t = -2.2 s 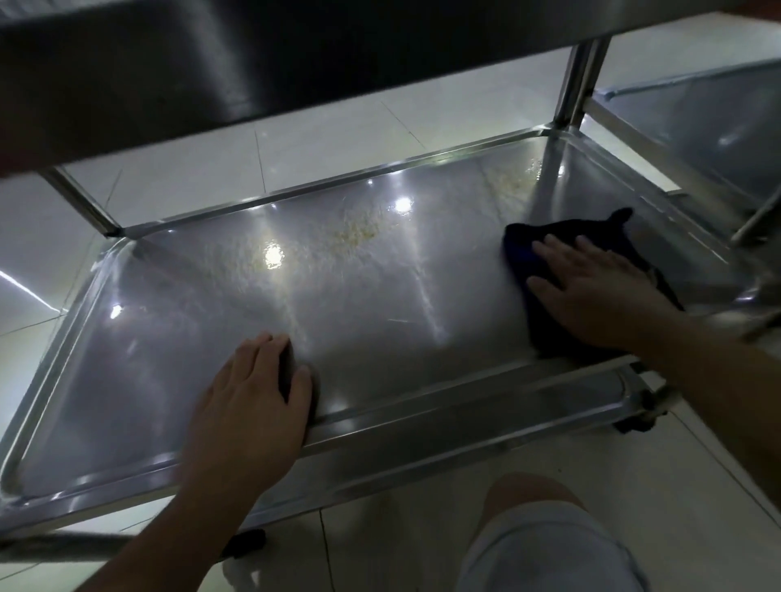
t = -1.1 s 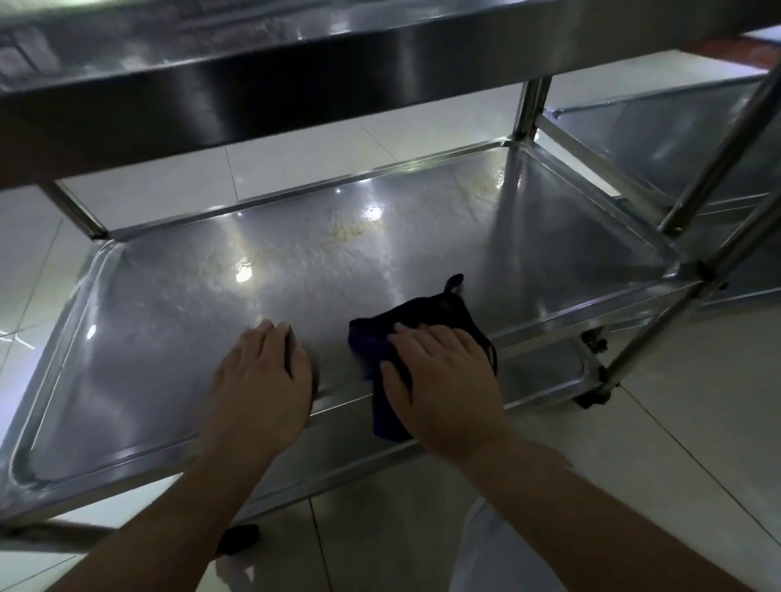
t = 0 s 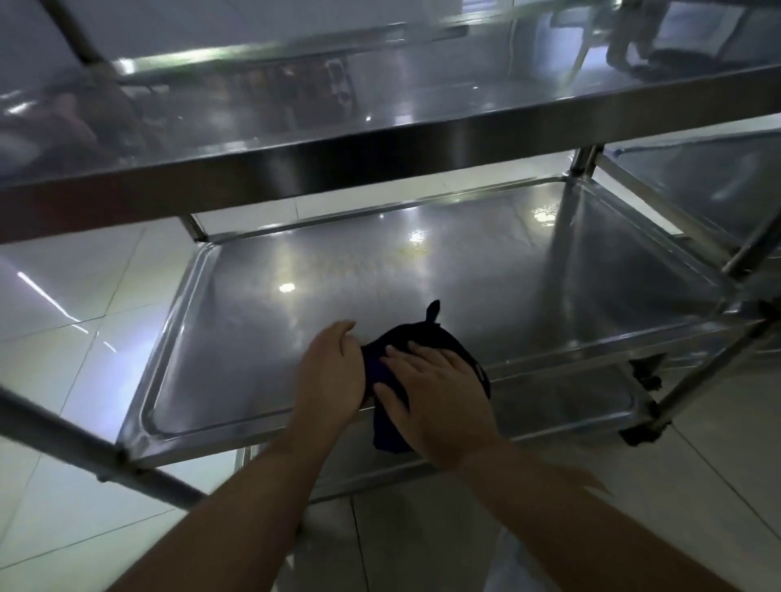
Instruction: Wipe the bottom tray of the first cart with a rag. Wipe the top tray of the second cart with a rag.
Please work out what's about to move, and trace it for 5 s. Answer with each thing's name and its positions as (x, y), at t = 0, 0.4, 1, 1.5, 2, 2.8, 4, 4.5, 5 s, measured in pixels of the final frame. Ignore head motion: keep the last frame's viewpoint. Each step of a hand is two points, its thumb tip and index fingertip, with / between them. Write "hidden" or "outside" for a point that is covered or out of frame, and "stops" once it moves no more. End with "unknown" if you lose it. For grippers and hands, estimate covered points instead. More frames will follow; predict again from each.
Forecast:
dark purple rag: (421, 376) (410, 376) (353, 482) hidden hidden outside outside outside outside
left hand: (344, 336)/(350, 322) (284, 378)/(289, 367) (106, 507)/(146, 482) unknown
right hand: (379, 384)/(386, 365) (382, 377)/(396, 368) (328, 388)/(358, 439) unknown

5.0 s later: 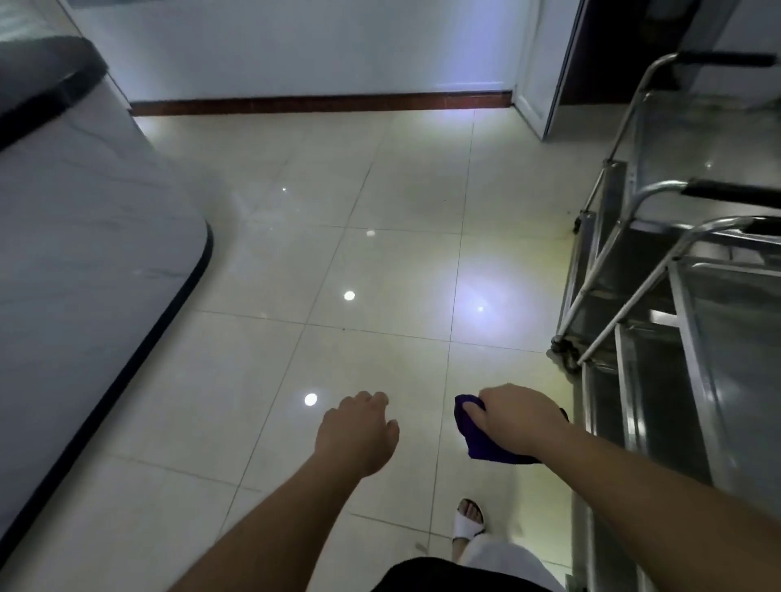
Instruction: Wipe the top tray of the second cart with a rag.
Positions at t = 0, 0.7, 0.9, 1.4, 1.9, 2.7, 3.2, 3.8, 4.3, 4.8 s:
dark purple rag: (488, 436) (532, 288) (544, 283) (612, 288) (605, 294) (635, 335) (630, 336) (631, 336) (691, 344) (658, 382)
left hand: (396, 416)/(384, 396) (472, 246)/(470, 244) (502, 229)/(504, 227) (583, 227)/(587, 228) (603, 245)/(610, 251) (626, 302)/(630, 297) (650, 304)/(642, 306) stops
right hand: (465, 399)/(487, 417) (534, 259)/(542, 282) (556, 258)/(557, 283) (636, 269)/(623, 291) (637, 287)/(617, 300) (656, 335)/(637, 343) (624, 319)/(629, 328) (625, 326)/(634, 331) (688, 329)/(715, 337) (649, 369)/(675, 373)

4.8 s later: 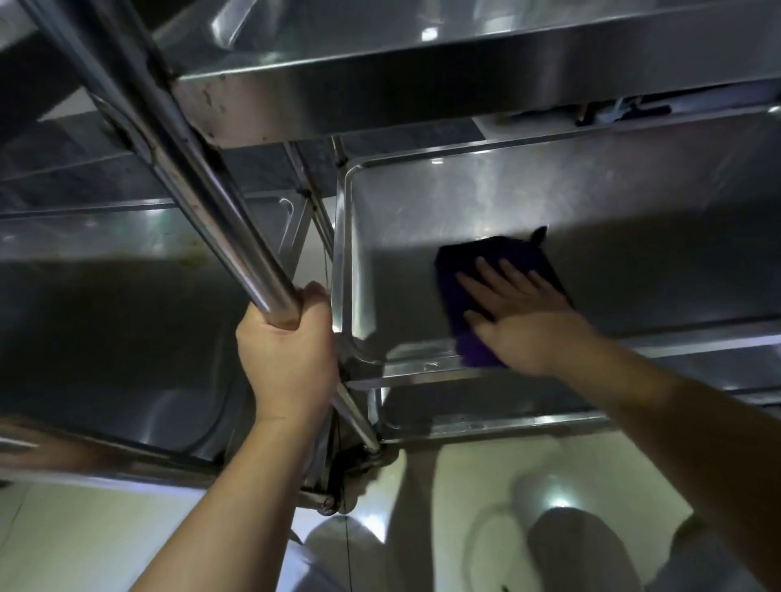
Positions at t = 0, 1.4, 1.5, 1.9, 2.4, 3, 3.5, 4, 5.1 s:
dark purple rag: (498, 293) (582, 229) (510, 260) (388, 324) (678, 280) (683, 282) (650, 280) (703, 205) outside
left hand: (313, 289)/(310, 316) (309, 291)/(308, 321) (308, 291)/(308, 323) (307, 296)/(317, 318) (317, 298)/(325, 310) (507, 366)/(491, 370) (559, 295)/(521, 279) (563, 298)/(526, 277) (551, 329)/(518, 340)
right hand: (469, 309)/(461, 267) (539, 226)/(551, 203) (469, 257)/(476, 226) (357, 340)/(344, 300) (644, 284)/(636, 246) (640, 282)/(636, 243) (611, 280)/(595, 242) (676, 194)/(672, 169) outside

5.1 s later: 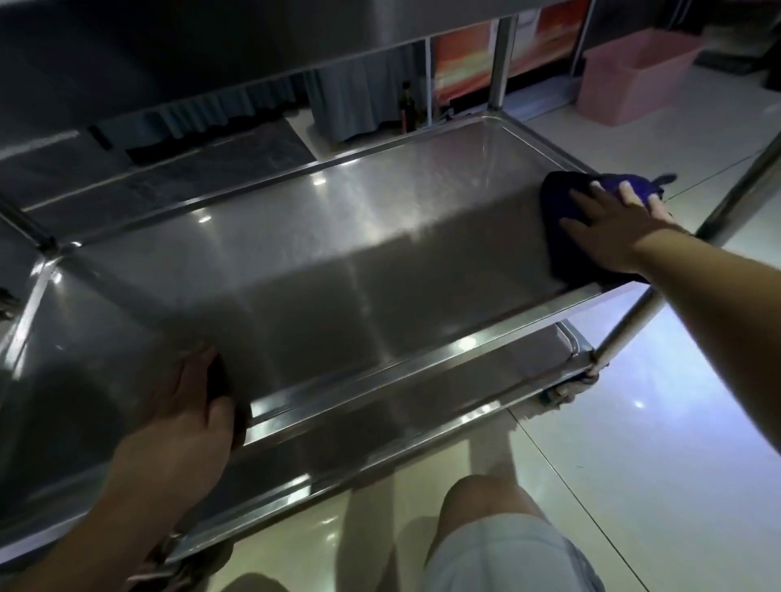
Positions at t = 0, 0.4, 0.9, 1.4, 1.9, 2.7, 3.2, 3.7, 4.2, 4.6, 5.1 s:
dark purple rag: (600, 226) (377, 284) (533, 184) (454, 308) (623, 239) (379, 341) (354, 356) (282, 468) (293, 552) (242, 485) (199, 521)
left hand: (229, 415)/(209, 432) (226, 388)/(218, 359) (227, 383)/(215, 347) (216, 443)/(206, 423) (224, 423)/(210, 422) (223, 403)/(210, 373) (207, 391)/(208, 381) (198, 365)/(214, 381) (192, 590)/(204, 556) outside (100, 539)/(107, 540)
right hand: (563, 225)/(565, 200) (336, 288)/(330, 250) (495, 182)/(510, 162) (396, 317)/(415, 265) (575, 227)/(617, 205) (340, 339)/(364, 300) (333, 359)/(345, 329) (283, 450)/(297, 467) (287, 497)/(277, 535) (248, 451)/(239, 454) (164, 554)/(162, 517)

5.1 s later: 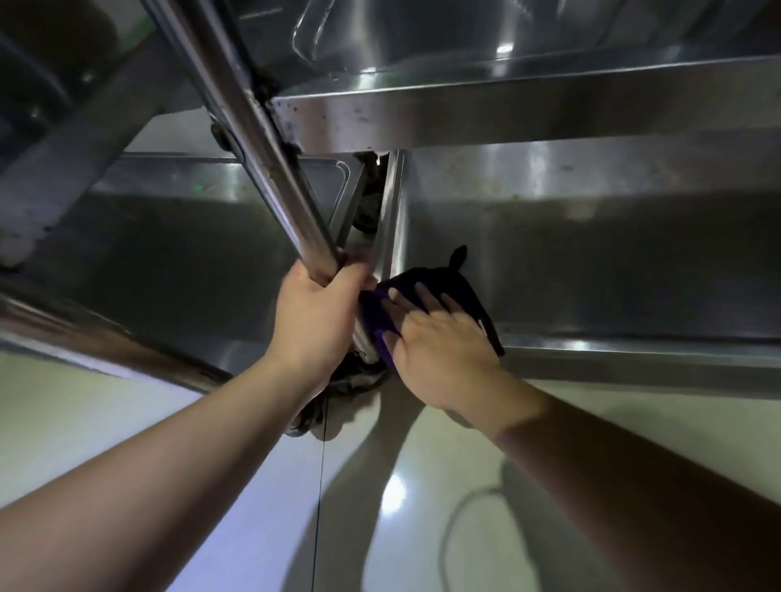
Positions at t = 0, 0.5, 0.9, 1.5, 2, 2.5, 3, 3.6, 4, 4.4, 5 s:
dark purple rag: (427, 317) (419, 242) (668, 240) (409, 272) (700, 292) (421, 309) (712, 307) (716, 307) (703, 308) (702, 308) outside
left hand: (366, 261)/(364, 272) (358, 261)/(349, 288) (355, 267)/(348, 293) (353, 270)/(353, 290) (354, 268)/(360, 287) (357, 271)/(362, 289) (359, 268)/(373, 284) (535, 373)/(526, 382) (608, 299)/(583, 276) (623, 292)/(595, 267) (629, 294)/(594, 266)
right hand: (388, 332)/(383, 297) (387, 234)/(390, 206) (635, 221)/(664, 202) (374, 269)/(383, 232) (652, 272)/(681, 247) (386, 311)/(390, 270) (663, 296)/(672, 254) (666, 296)/(674, 254) (659, 298)/(667, 254) (666, 299)/(671, 253) outside

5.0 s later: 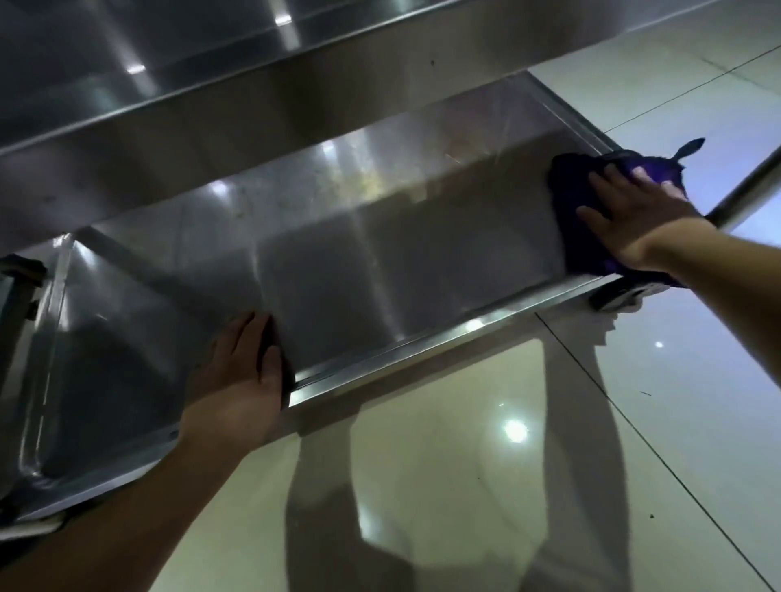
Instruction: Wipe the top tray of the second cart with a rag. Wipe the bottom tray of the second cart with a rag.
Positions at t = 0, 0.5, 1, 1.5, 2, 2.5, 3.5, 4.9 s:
dark purple rag: (617, 217) (356, 282) (558, 169) (544, 234) (562, 213) (501, 287) (460, 433) hidden
left hand: (270, 346)/(258, 318) (274, 346)/(262, 320) (272, 342)/(262, 314) (280, 342)/(265, 319) (276, 343)/(266, 314) (276, 342)/(267, 318) (286, 382)/(277, 368) unknown
right hand: (576, 205)/(585, 178) (319, 292)/(312, 251) (521, 164)/(532, 136) (493, 230)/(513, 190) (523, 206)/(536, 171) (438, 313)/(485, 265) (424, 346)/(453, 403) unknown

